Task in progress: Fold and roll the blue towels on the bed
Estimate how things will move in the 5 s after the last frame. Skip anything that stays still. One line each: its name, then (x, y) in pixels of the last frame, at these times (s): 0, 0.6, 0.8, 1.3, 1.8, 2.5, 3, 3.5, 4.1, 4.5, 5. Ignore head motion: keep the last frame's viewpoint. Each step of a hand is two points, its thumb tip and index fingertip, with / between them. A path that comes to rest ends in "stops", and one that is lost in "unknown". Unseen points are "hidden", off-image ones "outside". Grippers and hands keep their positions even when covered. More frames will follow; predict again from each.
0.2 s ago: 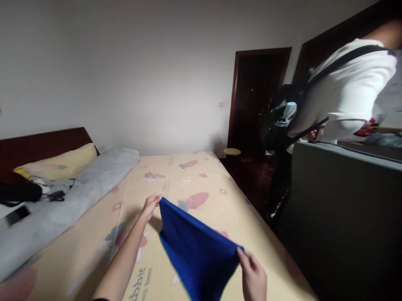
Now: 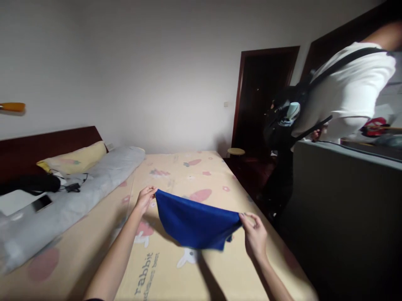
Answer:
blue towel with green trim: (196, 222) (185, 217) (185, 216) (189, 224) (190, 222) (195, 238) (196, 249) stops
left hand: (158, 189)/(157, 190) (133, 198)/(134, 192) (133, 201)/(132, 196) (135, 211)/(132, 210) (151, 199)/(147, 201) (155, 272)/(160, 274) (160, 287)/(165, 279) (178, 279)/(175, 261) (193, 279)/(192, 259) (170, 286)/(172, 268) (171, 269)/(172, 253)
right hand: (240, 215)/(242, 213) (230, 188)/(229, 182) (229, 187)/(228, 186) (237, 198)/(238, 201) (225, 190)/(227, 193) (235, 266)/(235, 270) (235, 278)/(233, 274) (214, 282)/(214, 265) (202, 279)/(201, 263) (223, 281)/(222, 265) (222, 263)/(223, 247)

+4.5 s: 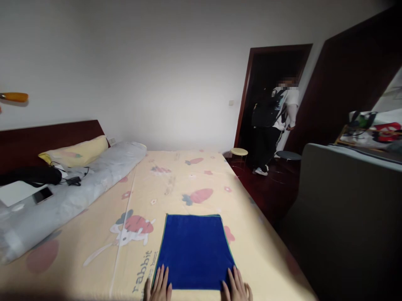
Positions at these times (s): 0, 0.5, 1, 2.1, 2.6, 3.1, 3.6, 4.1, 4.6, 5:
left hand: (168, 285)/(170, 266) (169, 267)/(171, 252) (184, 229)/(186, 219) (158, 290)/(167, 272) (149, 286)/(162, 280) (146, 293)/(153, 291) (154, 264)/(157, 264) (154, 276)/(160, 267) (176, 275)/(177, 265) (167, 284)/(170, 273)
right hand: (221, 283)/(222, 266) (221, 264)/(222, 248) (196, 235)/(194, 224) unknown

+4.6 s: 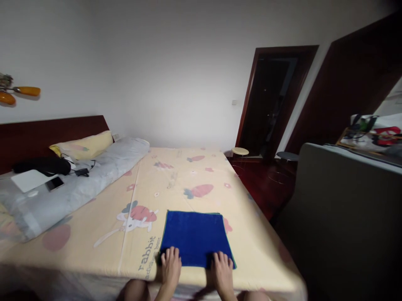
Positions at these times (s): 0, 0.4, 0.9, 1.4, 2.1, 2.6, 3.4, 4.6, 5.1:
blue towel with green trim: (197, 239) (195, 240) (195, 238) (194, 240) (195, 241) (194, 240) (195, 245) (194, 247) (195, 249)
left hand: (178, 257)/(178, 250) (169, 265)/(173, 257) (156, 262)/(164, 259) (155, 255)/(160, 252) (174, 265)/(178, 253) (158, 260)/(166, 258) (186, 268)/(192, 254) (170, 254)/(175, 245) (157, 264)/(167, 252)
right hand: (215, 260)/(212, 256) (222, 269)/(219, 261) (236, 265)/(229, 261) (234, 257)/(230, 254) (218, 267)/(210, 255) (232, 261)/(225, 256) (203, 266)/(195, 254) (217, 258)/(209, 247) (232, 263)/(224, 252)

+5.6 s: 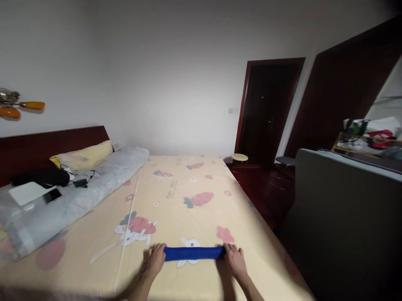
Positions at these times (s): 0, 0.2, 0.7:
left hand: (160, 253)/(167, 246) (161, 250)/(166, 244) (181, 262)/(185, 245)
right hand: (229, 254)/(223, 246) (232, 252)/(224, 242) (212, 258)/(207, 244)

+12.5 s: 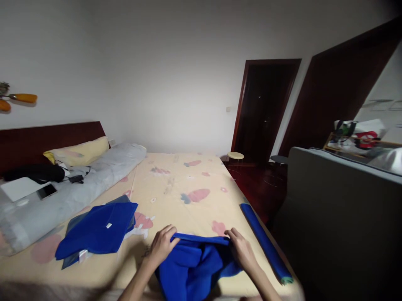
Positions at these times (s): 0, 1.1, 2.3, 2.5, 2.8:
plain blue towel: (194, 264) (198, 236) (195, 247) (195, 249) (196, 253)
left hand: (176, 233)/(176, 237) (136, 216)/(139, 217) (122, 274)/(126, 275) (119, 279)/(123, 278) (128, 266)/(133, 264)
right hand: (236, 246)/(224, 237) (253, 215)/(251, 214) unknown

